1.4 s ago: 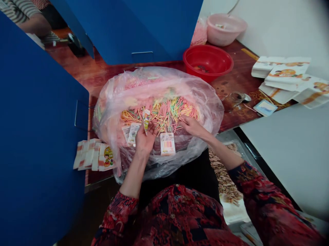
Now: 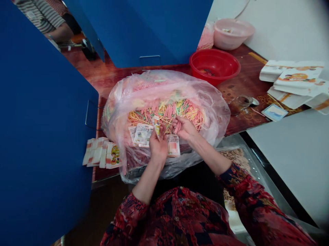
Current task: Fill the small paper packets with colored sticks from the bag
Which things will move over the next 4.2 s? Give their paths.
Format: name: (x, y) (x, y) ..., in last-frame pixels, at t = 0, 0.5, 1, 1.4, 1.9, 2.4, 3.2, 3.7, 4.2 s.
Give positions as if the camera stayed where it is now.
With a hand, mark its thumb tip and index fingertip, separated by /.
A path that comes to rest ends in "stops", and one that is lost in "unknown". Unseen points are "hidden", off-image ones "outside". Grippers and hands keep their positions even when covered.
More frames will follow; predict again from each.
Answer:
small printed paper packet: (157, 127) (158, 120) (162, 120) (163, 128) (171, 134) (168, 133) (166, 131) (171, 144) (171, 143)
small bunch of pink sticks: (177, 126) (169, 128) (169, 134) (176, 125) (172, 114) (169, 115) (165, 134) hidden hidden
left hand: (156, 129)/(159, 127) (158, 122)/(162, 121) (159, 118)/(165, 123) (159, 127)/(162, 128) (167, 133)/(170, 133) (164, 131)/(166, 130) (161, 129)/(161, 129) (169, 143)/(164, 136) (170, 144)/(163, 136)
right hand: (173, 115)/(177, 119) (163, 124)/(164, 123) (161, 127)/(164, 129) (174, 111)/(179, 117) (175, 109)/(174, 114) (166, 118)/(165, 117) (169, 123)/(171, 127) (172, 136)/(173, 138) (245, 110)/(245, 112)

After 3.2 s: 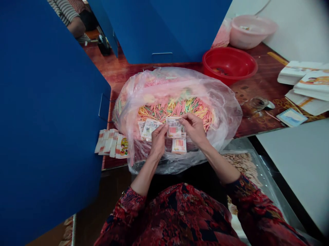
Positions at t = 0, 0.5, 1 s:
small printed paper packet: (174, 127) (178, 141) (178, 140)
left hand: (170, 125)/(170, 125) (176, 140)/(172, 133) (177, 141)/(170, 133)
right hand: (179, 120)/(181, 124) (180, 133)/(181, 135) (259, 112)/(259, 115)

